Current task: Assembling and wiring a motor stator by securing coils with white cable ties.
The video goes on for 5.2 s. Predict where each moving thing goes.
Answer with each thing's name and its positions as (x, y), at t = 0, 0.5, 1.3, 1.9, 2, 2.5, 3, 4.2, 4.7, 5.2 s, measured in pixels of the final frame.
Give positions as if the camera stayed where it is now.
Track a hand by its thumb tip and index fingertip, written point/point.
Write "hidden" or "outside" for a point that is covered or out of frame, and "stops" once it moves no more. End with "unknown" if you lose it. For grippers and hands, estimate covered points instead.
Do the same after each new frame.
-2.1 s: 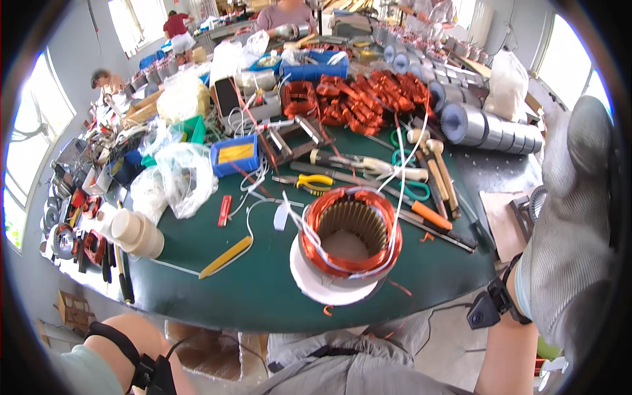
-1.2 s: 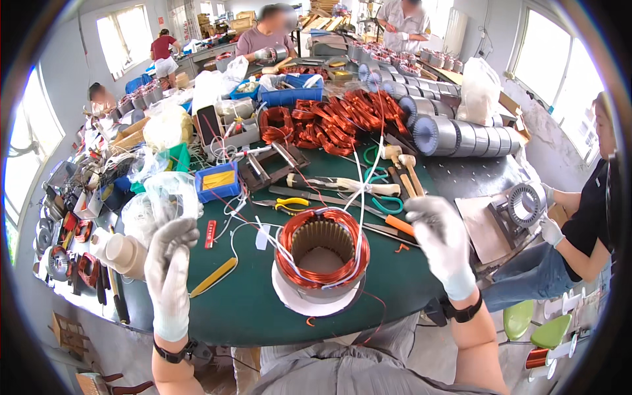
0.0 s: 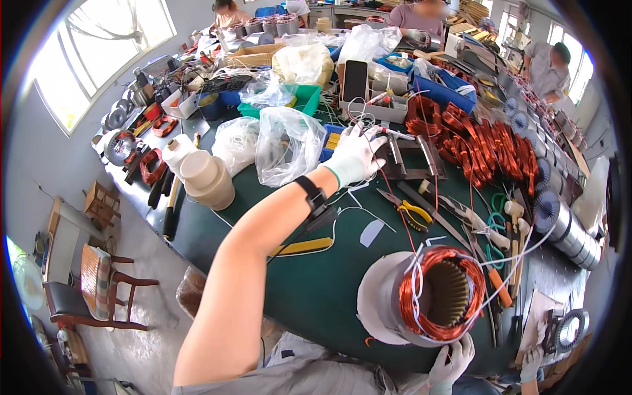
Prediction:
left hand: (379, 160)/(383, 137) (363, 202)/(373, 176) (350, 109)/(349, 109) (338, 103)/(338, 85) (312, 116)/(316, 98) (371, 378)/(383, 359) outside/(385, 385) (307, 233)/(314, 213) (344, 164)/(354, 151) (340, 111)/(337, 110)
right hand: (444, 348)/(451, 339) (446, 347)/(452, 341) (448, 348)/(454, 340) (443, 348)/(446, 340) (448, 346)/(451, 337) outside outside (452, 341)/(454, 334) (437, 348)/(443, 342) (435, 352)/(440, 345)

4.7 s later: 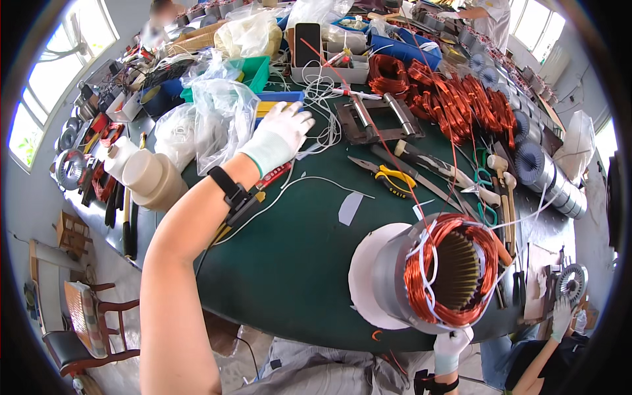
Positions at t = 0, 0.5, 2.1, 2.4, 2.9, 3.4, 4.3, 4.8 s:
short white cord: hidden hidden (344, 304) (323, 309) (368, 351) (253, 249) (323, 134) hidden
left hand: (304, 134)/(313, 119) (292, 79)/(288, 79) (312, 315)/(311, 305) (194, 178)/(191, 178) outside (154, 165)/(168, 166) (332, 156)/(325, 155) (317, 92)/(314, 88)
right hand: (443, 319)/(448, 311) (440, 322)/(444, 313) (352, 352)/(336, 350) outside outside/(367, 394) (459, 391)/(439, 394) (453, 346)/(442, 338) (453, 341)/(442, 335)

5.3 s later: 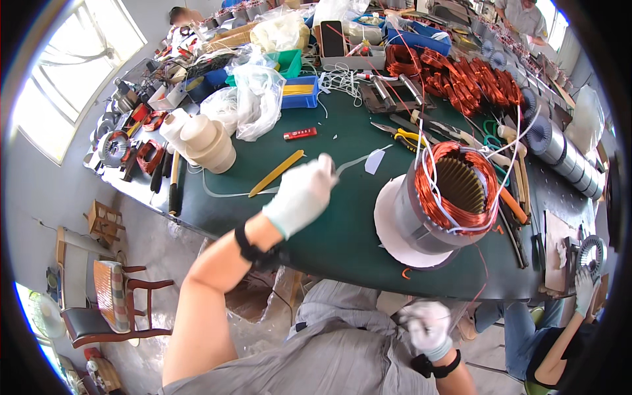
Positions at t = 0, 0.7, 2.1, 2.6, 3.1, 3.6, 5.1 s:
long white lacing cord: (331, 176) (285, 268) (348, 286) (354, 289) (355, 292) (357, 293) (283, 264)
thin metal lacing needle: hidden (369, 291) (412, 325) (404, 323) (414, 332) (414, 326) hidden
left hand: (334, 180)/(325, 174) (348, 322)/(356, 308) (401, 327)/(405, 321) (397, 321)/(400, 316) (404, 334)/(403, 330) (395, 335)/(405, 325) (348, 328)/(345, 306)
right hand: (411, 315)/(405, 310) (373, 306)/(365, 312) (406, 331)/(405, 316) (406, 329)/(401, 328) (413, 328)/(411, 318) (415, 329)/(417, 319) (371, 295)/(363, 277)

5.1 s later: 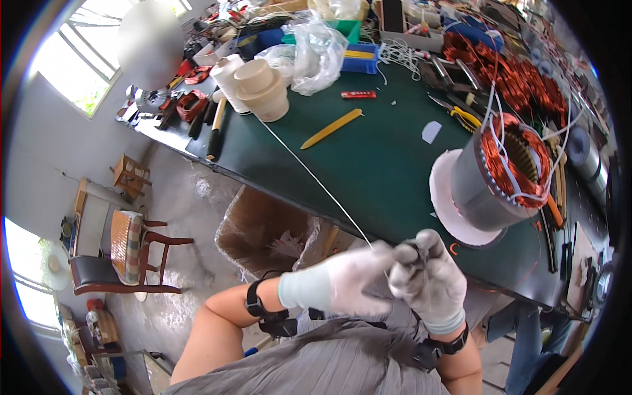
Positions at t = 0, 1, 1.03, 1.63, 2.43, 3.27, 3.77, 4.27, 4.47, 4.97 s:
white thread spool: (229, 81) (231, 73) (230, 73) (244, 85) stops
long white lacing cord: (341, 209) (308, 196) (308, 198) (308, 230) (296, 181) (317, 201) (377, 243) (395, 251) (398, 267) (457, 287)
left hand: (394, 296)/(394, 271) (295, 68)/(261, 62) (297, 67)/(264, 60) (328, 316)/(354, 321) (234, 60)/(223, 62) (235, 67)/(225, 63) (280, 171)/(280, 161) (269, 145)/(265, 140) (270, 158)/(268, 149) (293, 200)/(296, 193)
right hand: (429, 257)/(423, 236) (381, 251)/(354, 245) (379, 252)/(352, 247) (423, 246)/(388, 240) (377, 259)/(357, 257) (452, 326)/(439, 330) (516, 357)/(515, 346) (537, 357)/(541, 349) (531, 368)/(536, 358) (559, 203)/(557, 198)

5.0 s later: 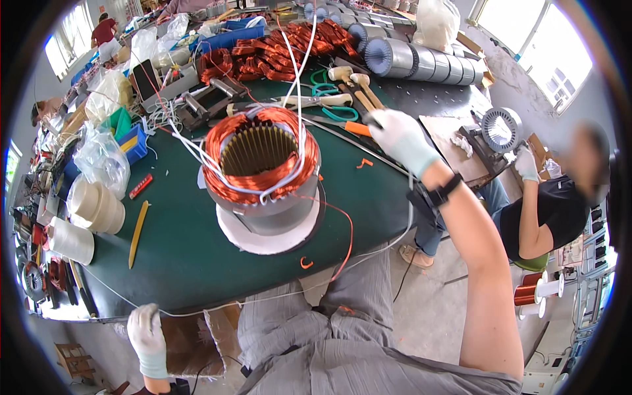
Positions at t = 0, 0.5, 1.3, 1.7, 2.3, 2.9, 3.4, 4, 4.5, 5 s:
motor stator with copper coils: (262, 168) (262, 168) (262, 168) (262, 168) (262, 168) (262, 168) (265, 156) (264, 163) (275, 177) (268, 170)
green-handled scissors: (331, 111) (334, 117) (276, 351) (228, 344) (244, 336) (393, 104) stops
long white lacing cord: (316, 286) (384, 232) (205, 315) (167, 323) (236, 308) (291, 285) (349, 256) (375, 225) (354, 251) (318, 290)
left hand: (153, 316)/(151, 310) (162, 325)/(157, 317) (184, 314)/(174, 300) (175, 328)/(148, 303) (175, 324)/(169, 305) (243, 237)/(254, 208) (283, 189)/(292, 162) (270, 192)/(282, 172) (257, 153)/(259, 114) (259, 163)/(262, 153)
right hand: (373, 126)/(370, 123) (332, 111)/(314, 96) (277, 357)/(260, 357) (218, 348)/(215, 347) (237, 337)/(228, 353) (335, 230)/(331, 202) (329, 215)/(316, 199) (383, 147)/(374, 145) (366, 249)/(347, 244) (289, 221)/(288, 225)

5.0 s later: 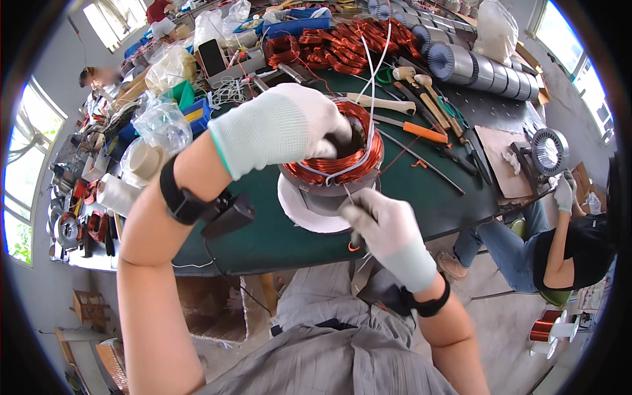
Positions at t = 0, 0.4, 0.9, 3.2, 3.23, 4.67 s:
long white lacing cord: (360, 269) (388, 272) (383, 186) (352, 227) (353, 226) (356, 217)
thin metal lacing needle: (349, 195) hidden hidden (337, 291) (337, 291) (356, 255)
left hand: (327, 147)/(330, 139) (350, 169)/(374, 148) (346, 218)/(359, 215) (331, 303)/(313, 298) (329, 302)/(310, 297) outside
right hand: (347, 202)/(344, 206) (401, 247)/(388, 201) (524, 376)/(524, 377) (352, 283)/(351, 285) (354, 283)/(354, 285) (366, 272)/(359, 275)

